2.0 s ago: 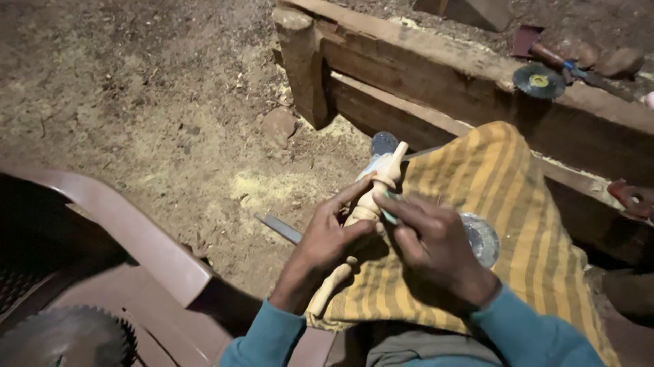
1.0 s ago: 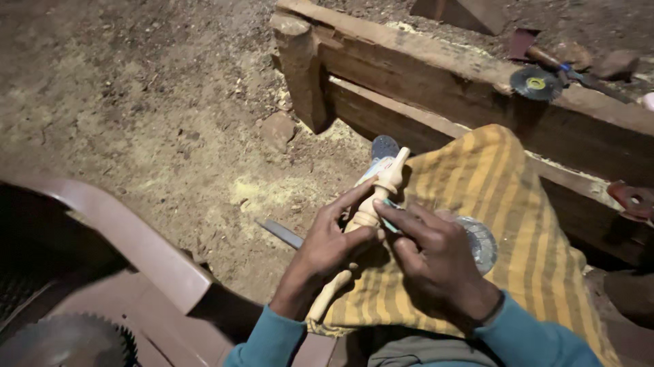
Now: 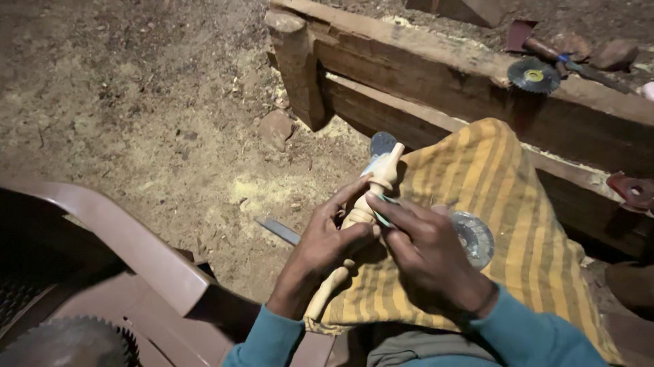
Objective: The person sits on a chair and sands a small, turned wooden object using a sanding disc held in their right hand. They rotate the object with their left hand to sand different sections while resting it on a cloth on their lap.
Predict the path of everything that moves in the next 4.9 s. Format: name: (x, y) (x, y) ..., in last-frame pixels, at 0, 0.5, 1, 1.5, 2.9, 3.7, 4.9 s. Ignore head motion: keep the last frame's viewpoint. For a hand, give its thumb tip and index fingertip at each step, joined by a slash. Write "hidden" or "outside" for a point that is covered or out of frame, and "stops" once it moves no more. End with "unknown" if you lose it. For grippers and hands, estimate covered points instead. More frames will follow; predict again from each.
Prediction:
small green sandpaper piece: (384, 211) (388, 209) (418, 203) (395, 210) (390, 213) (392, 224) (390, 203)
right hand: (395, 232)/(374, 198) (398, 225)/(374, 191) (426, 220)/(411, 198) (401, 231)/(384, 200) (401, 234)/(379, 200) (403, 246)/(376, 214) (399, 222)/(372, 197)

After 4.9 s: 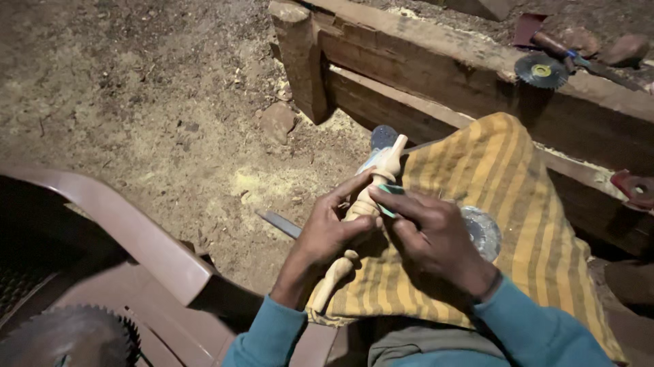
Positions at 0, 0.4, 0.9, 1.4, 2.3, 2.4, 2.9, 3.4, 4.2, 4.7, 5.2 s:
small green sandpaper piece: (389, 200) (374, 197) (383, 212) (383, 191) (389, 213) (386, 203) (382, 196) (393, 212) (380, 198) (391, 210) (381, 197)
left hand: (373, 225)/(374, 179) (378, 232)/(367, 160) (375, 233)/(374, 166) (378, 229)/(376, 160) (379, 235)/(380, 173) (379, 235)/(378, 176) stops
right hand: (398, 218)/(371, 194) (387, 217)/(360, 184) (396, 232)/(370, 203) (394, 213)/(371, 190) (401, 235)/(373, 202) (396, 228)/(371, 198) (398, 221)/(372, 195) (402, 226)/(379, 199) (393, 216)/(371, 188) (402, 229)/(380, 197) (396, 217)/(372, 190)

